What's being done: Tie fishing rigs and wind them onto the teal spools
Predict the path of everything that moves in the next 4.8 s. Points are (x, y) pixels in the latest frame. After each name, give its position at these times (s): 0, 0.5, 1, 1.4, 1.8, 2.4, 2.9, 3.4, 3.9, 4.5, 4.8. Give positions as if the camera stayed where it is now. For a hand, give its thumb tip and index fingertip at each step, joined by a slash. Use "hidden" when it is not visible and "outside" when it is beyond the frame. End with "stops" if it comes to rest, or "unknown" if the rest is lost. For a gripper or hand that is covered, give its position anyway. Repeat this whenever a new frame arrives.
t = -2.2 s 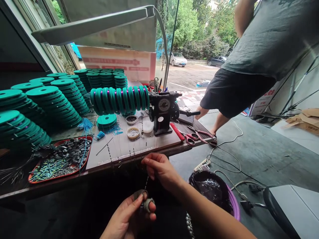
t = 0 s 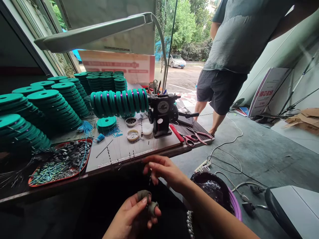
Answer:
beaded fishing rig line: (150, 179) (148, 187) (147, 159) (148, 156) (149, 153) (147, 192) (146, 180) (142, 158) (144, 156) (143, 165) (150, 157)
left hand: (151, 196)/(153, 198) (152, 197)/(157, 199) (151, 200)/(152, 189) (149, 192)/(149, 189) (149, 194)/(151, 194) (151, 200)/(155, 200) (149, 198)/(151, 190) (144, 191)/(147, 193) (146, 193)/(148, 195) (145, 172)/(142, 162) (153, 145)/(153, 150)
right hand: (149, 168)/(144, 168) (144, 195)/(149, 199) (142, 160)/(138, 164) (147, 147)/(144, 161) (149, 146)/(151, 159) (146, 202)/(147, 202) (143, 176)/(139, 171) (144, 150)/(140, 158) (146, 148)/(143, 157) (145, 164)/(142, 167) (151, 158)/(150, 163)

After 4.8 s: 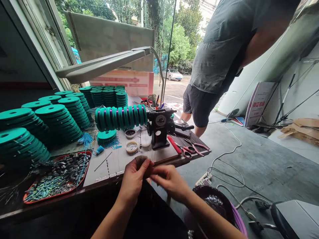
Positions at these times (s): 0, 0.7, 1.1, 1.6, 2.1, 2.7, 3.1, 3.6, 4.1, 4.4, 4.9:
smartphone: (182, 131) (182, 131) (182, 131) (182, 131) (182, 131) (182, 131) (182, 131) (182, 131) (178, 124) (187, 118) (133, 176)
beaded fishing rig line: (150, 169) (141, 140) (141, 141) (141, 140) (141, 140) (140, 141) (140, 141) (140, 141) (140, 141) (140, 141) hidden
left hand: (153, 157)/(153, 162) (154, 180)/(154, 185) (151, 198)/(150, 206) (150, 202)/(151, 205) (151, 204)/(151, 205) (152, 199)/(151, 201) (151, 205)/(150, 211) unknown
right hand: (151, 171)/(150, 176) (142, 137)/(141, 142) (143, 138)/(141, 142) (143, 137)/(141, 142) (143, 137)/(141, 141) (145, 165)/(140, 161) (143, 204)/(141, 206) (155, 185)/(153, 179) (180, 132)/(179, 122) (194, 127)/(197, 115) (138, 211)/(151, 166)

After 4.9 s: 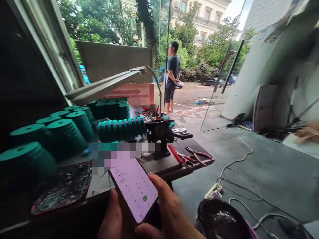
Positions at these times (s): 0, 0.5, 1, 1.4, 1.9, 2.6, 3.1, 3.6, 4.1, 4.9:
smartphone: (133, 185) (107, 218) (122, 218) (123, 218) (110, 224) (108, 225) (107, 225) (107, 224) (114, 223) (120, 224)
left hand: (120, 188)/(140, 177) (86, 219)/(124, 205) (100, 223)/(123, 199) (102, 223)/(125, 201) (89, 225)/(121, 208) (85, 225)/(118, 209) (85, 224)/(116, 210) (86, 224)/(118, 208) (93, 224)/(125, 208) (101, 224)/(130, 209)
right hand: (137, 222)/(149, 175) outside (115, 233)/(120, 222) outside outside outside outside outside outside outside

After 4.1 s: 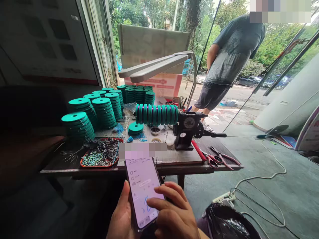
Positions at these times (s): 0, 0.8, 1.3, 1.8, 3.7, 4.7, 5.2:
smartphone: (144, 189) (146, 191) (146, 190) (147, 192) (215, 123) (218, 125) (218, 125)
row of teal spools on a winder spindle: (157, 115) (157, 115) (157, 115) (157, 115) (157, 115) (157, 115) (154, 109)
left hand: (131, 183)/(157, 180) (134, 185)/(157, 182) (129, 184)/(156, 181) (135, 185)/(153, 173) unknown
right hand: (155, 224)/(160, 224) outside/(151, 224) (146, 198)/(152, 187) (159, 214)/(161, 211) (211, 136)/(217, 127) (246, 128)/(239, 126) (172, 96)/(171, 104)

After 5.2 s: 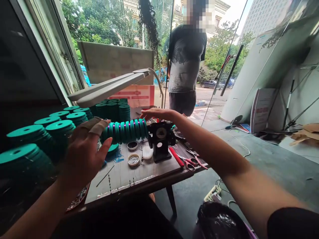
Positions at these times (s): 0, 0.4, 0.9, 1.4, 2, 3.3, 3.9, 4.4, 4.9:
beaded fishing rig line: (142, 155) (142, 155) (142, 155) (142, 155) hidden (140, 176) (154, 154) hidden hidden
left hand: (111, 135)/(110, 118) (113, 135)/(115, 124) (113, 123)/(115, 126) (110, 127)/(112, 123) (110, 134)/(111, 125) (112, 145)/(114, 131) (112, 143)/(113, 129) (111, 144)/(113, 130) (111, 134)/(113, 124)
right hand: (141, 114)/(143, 121) (138, 110)/(137, 107) (128, 125)/(128, 128) (126, 120)/(136, 128) (120, 164)/(120, 160) (133, 136)/(129, 150) unknown

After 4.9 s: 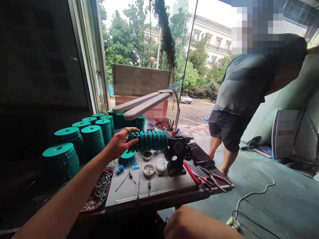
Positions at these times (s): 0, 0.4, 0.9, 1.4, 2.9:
left hand: (139, 139)/(140, 131) (138, 130)/(138, 129) (135, 126)/(134, 125) (143, 133)/(144, 132) (140, 133)/(140, 133)
right hand: outside (159, 197)/(155, 197) (145, 135)/(146, 134) (144, 124)/(150, 133) (141, 166)/(140, 164)

